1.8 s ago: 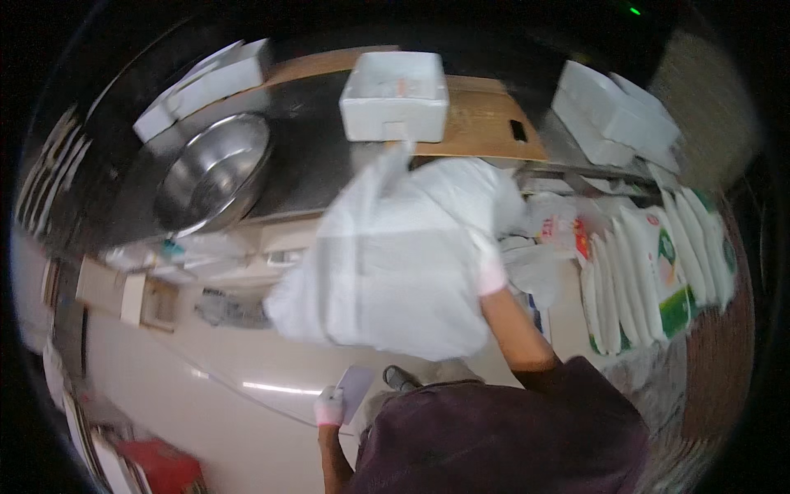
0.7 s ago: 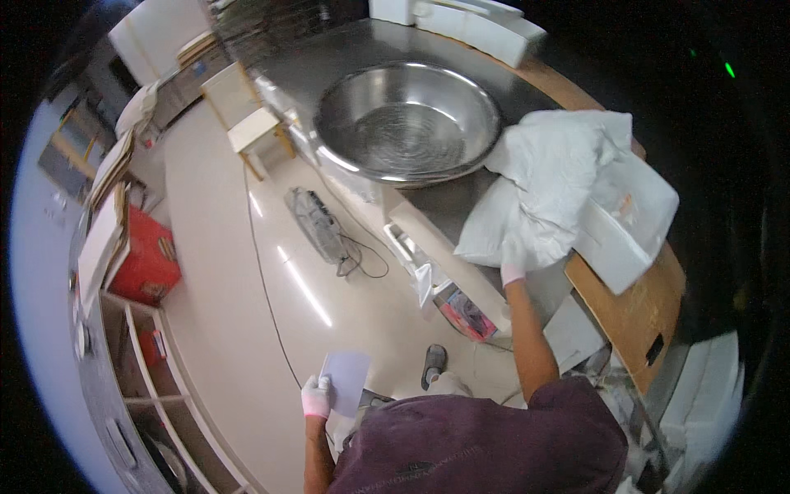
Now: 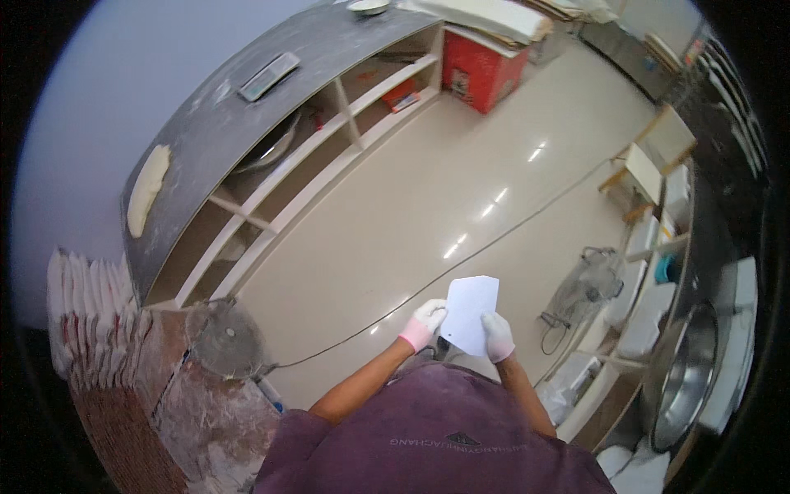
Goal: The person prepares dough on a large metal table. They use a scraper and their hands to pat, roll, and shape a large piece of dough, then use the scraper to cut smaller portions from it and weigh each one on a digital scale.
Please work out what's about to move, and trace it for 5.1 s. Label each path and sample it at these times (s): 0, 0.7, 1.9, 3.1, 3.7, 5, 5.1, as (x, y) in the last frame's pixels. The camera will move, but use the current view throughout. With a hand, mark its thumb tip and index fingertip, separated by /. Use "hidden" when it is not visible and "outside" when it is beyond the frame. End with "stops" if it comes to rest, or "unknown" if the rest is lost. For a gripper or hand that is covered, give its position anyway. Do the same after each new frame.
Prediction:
white plastic dough scraper: (470, 314) (283, 197) (225, 138) (237, 167) (166, 176) (140, 190) (142, 202)
metal bowl of flour: (368, 6) (368, 6) (292, 10) (182, 97) (160, 122) (174, 132) (177, 129)
left hand: (424, 307)/(428, 303) (274, 212)/(276, 217) (211, 139)/(213, 148) (224, 171)/(230, 181) (158, 182)/(163, 188) (135, 200)/(141, 202) (135, 211)/(141, 212)
right hand: (464, 319)/(456, 316) (331, 157)/(333, 164) (308, 43)/(309, 45) (199, 120)/(202, 124) (190, 129)/(186, 130) (195, 130)/(199, 134) (198, 130)/(201, 135)

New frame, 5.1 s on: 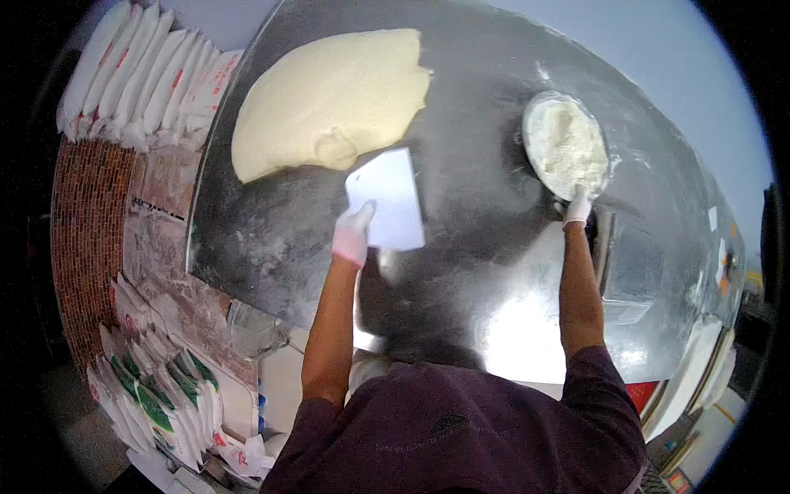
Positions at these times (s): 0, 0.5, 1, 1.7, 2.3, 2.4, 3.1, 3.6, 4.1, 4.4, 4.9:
white plastic dough scraper: (388, 199) (272, 275) (254, 83) (447, 121) (305, 28) (289, 47) (455, 201) (256, 60) (360, 171) (276, 67) (287, 113)
metal bowl of flour: (565, 146) (584, 145) (569, 143) stops
large piece of dough: (331, 103) (331, 103) (331, 103) (337, 121) (331, 121) (327, 117) (341, 171) (319, 149) (326, 191) (304, 178) (325, 188)
left hand: (357, 200)/(363, 200) (241, 278)/(244, 275) (231, 80)/(225, 80) (425, 123)/(426, 123) (287, 19)/(284, 20) (275, 26)/(272, 29) (435, 190)/(436, 187) (244, 53)/(243, 52) (324, 176)/(330, 173) (267, 80)/(269, 75) (263, 126)/(264, 126)
right hand: (560, 186)/(552, 185) (573, 184)/(558, 183) (429, 106)/(453, 94) (386, 147)/(407, 137) (375, 119)/(405, 98) (355, 109)/(382, 84) (414, 298)/(422, 298) (335, 137)/(358, 109) (335, 238)/(342, 214) (318, 189)/(333, 157) (264, 167)/(276, 149)

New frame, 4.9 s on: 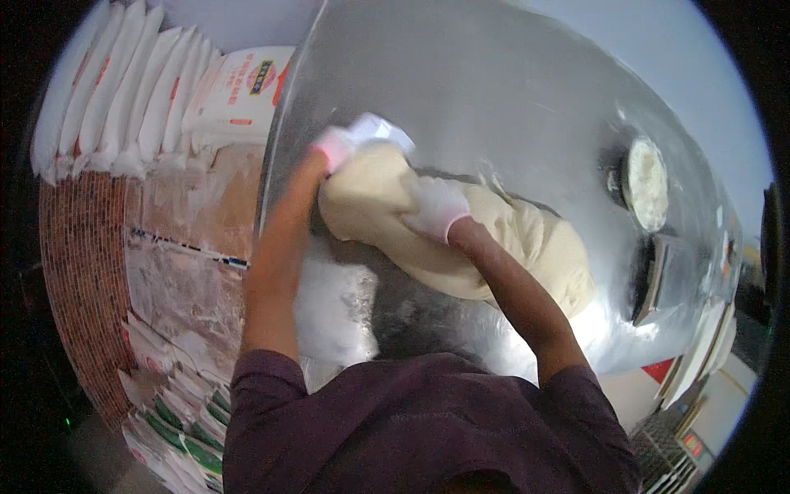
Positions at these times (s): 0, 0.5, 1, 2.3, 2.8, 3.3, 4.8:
white plastic dough scraper: (378, 135) (286, 153) (390, 238) (445, 181) (565, 267) (373, 196) (302, 123)
large piece of dough: (457, 235) (470, 258) (500, 276) (509, 292) (509, 304) (495, 292) (507, 301)
left hand: (347, 151)/(343, 148) (260, 159)/(261, 161) (355, 241)/(353, 240) (415, 175)/(407, 173) (547, 264)/(543, 258) (370, 191)/(359, 189) (309, 116)/(304, 117)
right hand: (387, 217)/(395, 191) (439, 281)/(434, 253) (475, 321)/(477, 293) (595, 322)/(605, 317) (585, 328)/(593, 322) (584, 327)/(591, 319) (587, 336)/(590, 329)

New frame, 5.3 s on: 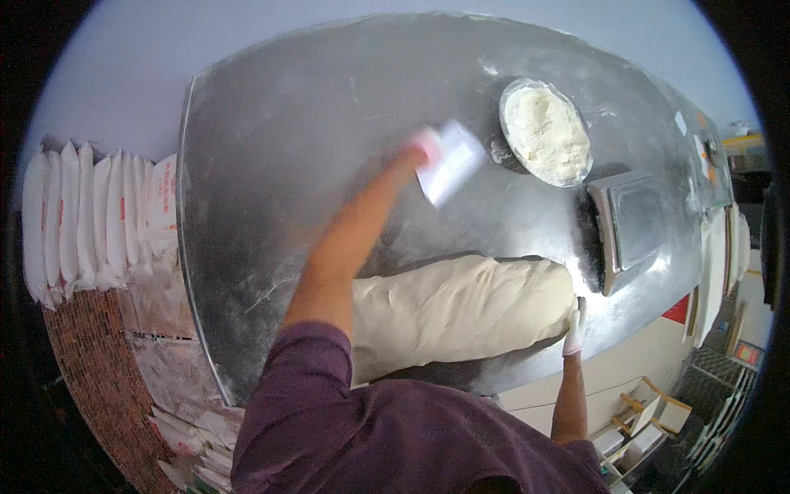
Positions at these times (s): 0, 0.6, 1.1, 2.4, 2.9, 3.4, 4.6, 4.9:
white plastic dough scraper: (449, 163) (475, 197) (482, 248) (444, 309) (262, 376) stops
large piece of dough: (444, 311) (444, 311) (444, 311) (437, 290) (430, 281) (433, 290) (444, 292) (436, 290)
left hand: (427, 150)/(423, 150) (463, 185)/(456, 185) (465, 243)/(462, 240) (418, 327)/(412, 313) (232, 375)/(235, 372) (312, 320)/(284, 304) (503, 266)/(493, 234) (471, 249)/(454, 220)
right hand: (558, 313)/(566, 302) (548, 319)/(559, 304) (552, 304)/(560, 288) (492, 292)/(491, 282) (504, 299)/(526, 279) (488, 293)/(510, 267) (531, 259)/(544, 231) (510, 253)/(516, 223)

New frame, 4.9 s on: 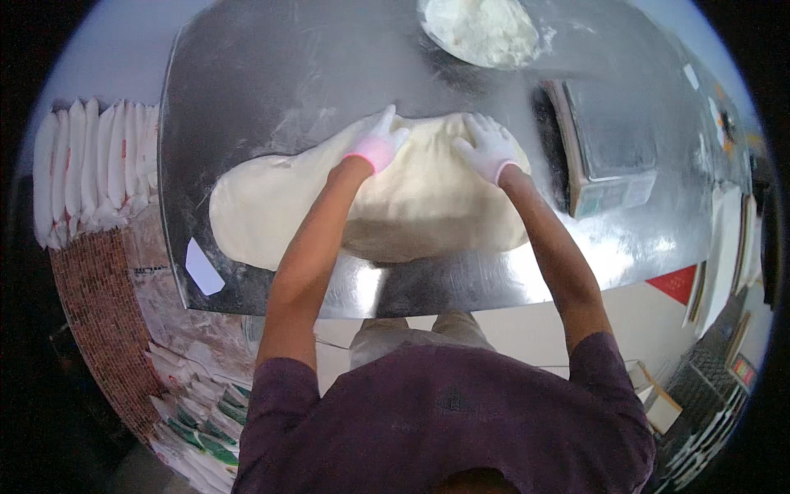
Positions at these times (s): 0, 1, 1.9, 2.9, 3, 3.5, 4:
large piece of dough: (373, 191) (332, 190) (373, 194) (356, 192) (361, 189) (331, 189) (284, 183)
left hand: (385, 128)/(368, 99) (308, 203)/(286, 174) (399, 220)/(382, 180) (417, 123)/(392, 84) (386, 128)/(361, 95) (296, 144)/(274, 121) (202, 209)/(183, 193)
right hand: (441, 140)/(450, 109) (333, 216)/(336, 181) (476, 202)/(499, 179) (487, 176)/(503, 150) (482, 170)/(498, 143) (424, 159)/(438, 125) (200, 205)/(190, 181)

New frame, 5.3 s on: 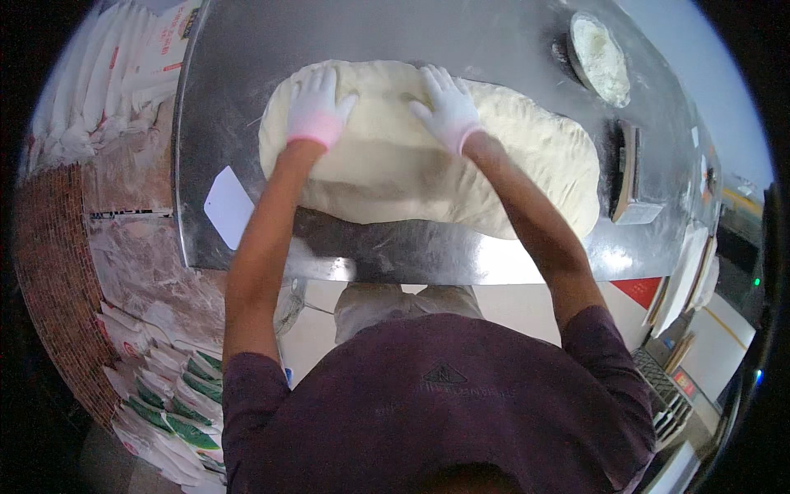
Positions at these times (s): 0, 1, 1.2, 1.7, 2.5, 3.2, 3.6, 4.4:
large piece of dough: (426, 148) (484, 197) (502, 206) (498, 204) (499, 208) (493, 198) (483, 194) (455, 181)
left hand: (333, 99)/(315, 71) (428, 217)/(412, 186) (458, 227)/(446, 194) (541, 240)/(549, 211) (529, 142)/(518, 110) (582, 211)/(583, 185) (497, 136)/(483, 106) (454, 128)/(438, 90)
right hand: (398, 106)/(405, 73) (485, 227)/(499, 199) (513, 226)/(525, 199) (570, 232)/(586, 220) (563, 250)/(579, 242) (561, 246)/(576, 239) (563, 249)/(574, 241) (563, 240)/(576, 239)

